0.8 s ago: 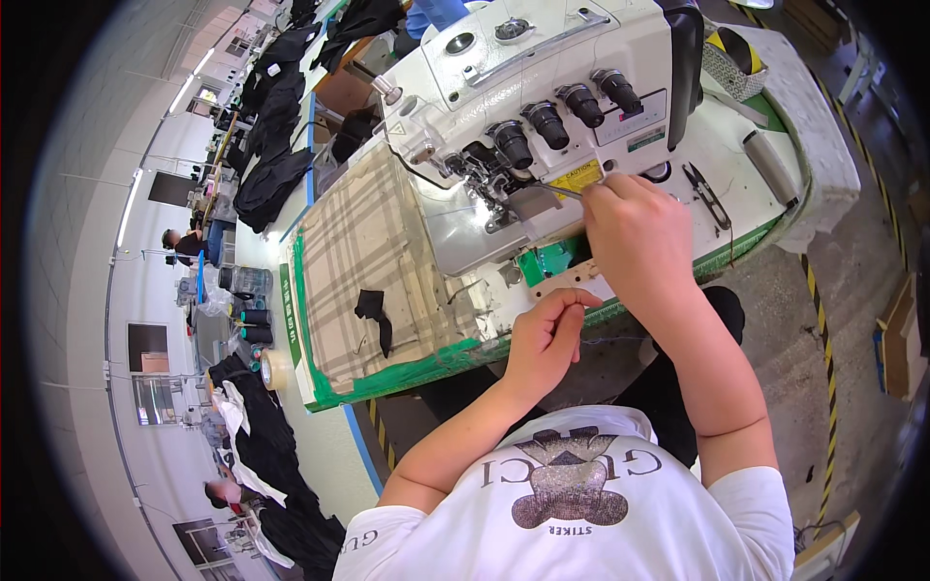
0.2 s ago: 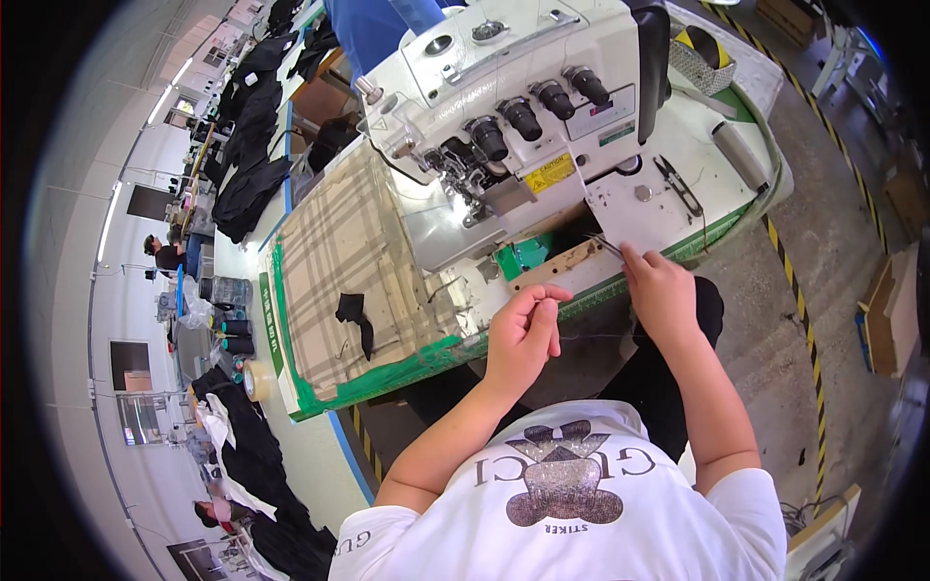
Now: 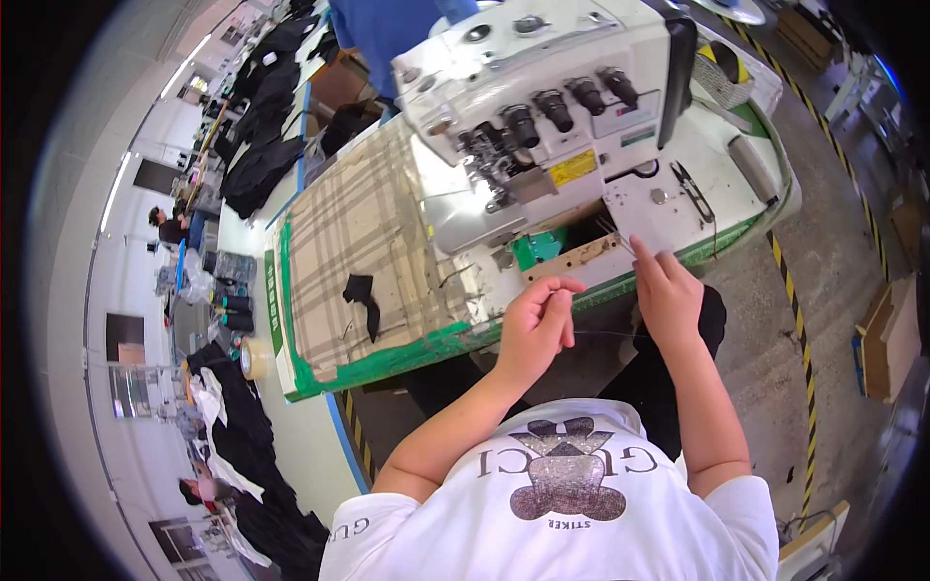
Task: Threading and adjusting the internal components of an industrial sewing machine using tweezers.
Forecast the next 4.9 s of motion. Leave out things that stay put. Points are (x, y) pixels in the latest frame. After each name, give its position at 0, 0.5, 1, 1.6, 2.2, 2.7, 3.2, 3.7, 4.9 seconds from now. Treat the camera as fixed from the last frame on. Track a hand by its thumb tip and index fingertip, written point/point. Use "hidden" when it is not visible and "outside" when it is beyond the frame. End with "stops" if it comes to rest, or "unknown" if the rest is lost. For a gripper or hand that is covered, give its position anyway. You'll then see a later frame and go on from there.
metal tweezers: (628, 248) (614, 260) (605, 230) (613, 223) (607, 234) (607, 227) (618, 217) (626, 210) (579, 251)
black fabric scrap: (363, 299) (363, 299) (362, 287) (372, 193) (510, 253) (413, 285) (618, 213) (552, 231) hidden
left hand: (565, 289)/(581, 291) (578, 304)/(587, 297) (382, 298)/(360, 278) (374, 196)/(369, 195) (518, 272)/(512, 268) (424, 294)/(415, 284) (611, 219)/(605, 209) (557, 262)/(561, 251) (570, 254)/(568, 234)
right hand: (639, 267)/(637, 243) (625, 261)/(614, 256) (611, 254)/(607, 255) (618, 248)/(614, 253) (612, 260)/(607, 262) (614, 248)/(605, 251) (621, 241)/(611, 245) (630, 234)/(622, 239) (587, 276)/(578, 275)

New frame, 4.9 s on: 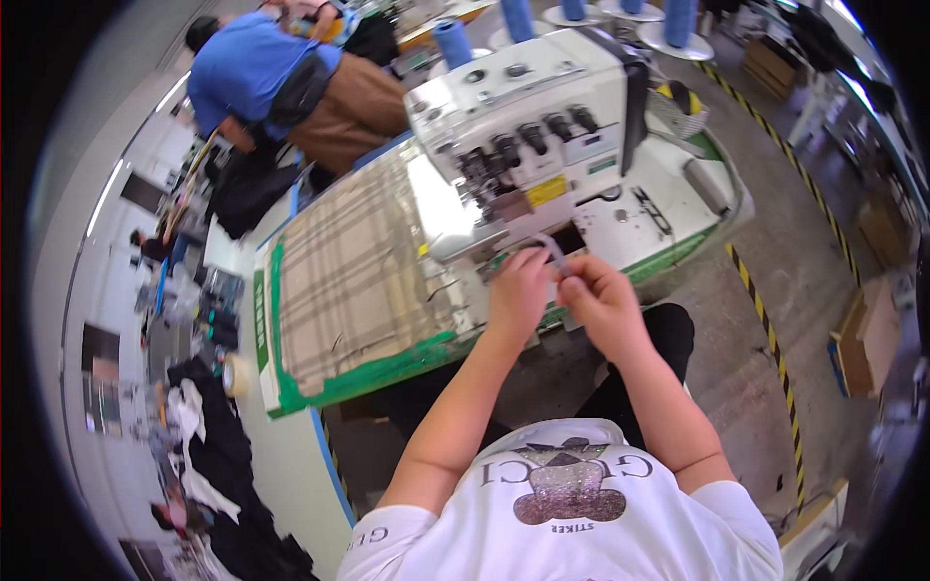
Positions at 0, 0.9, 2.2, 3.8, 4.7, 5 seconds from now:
metal tweezers: (555, 253) (813, 321) (600, 222) (616, 230) stops
black thread snips: (652, 211) (652, 211) hidden (776, 304) (738, 328) (717, 324)
left hand: (546, 271)/(545, 253) (541, 303)/(555, 302) (564, 302)/(576, 299) (655, 263)/(666, 256) (554, 265)/(553, 246) (623, 289)/(626, 271)
right hand: (563, 278)/(555, 277) (812, 336)/(813, 332) (604, 257)/(597, 243) (748, 310)/(746, 327) (725, 315)/(709, 314) (701, 314)/(685, 316)

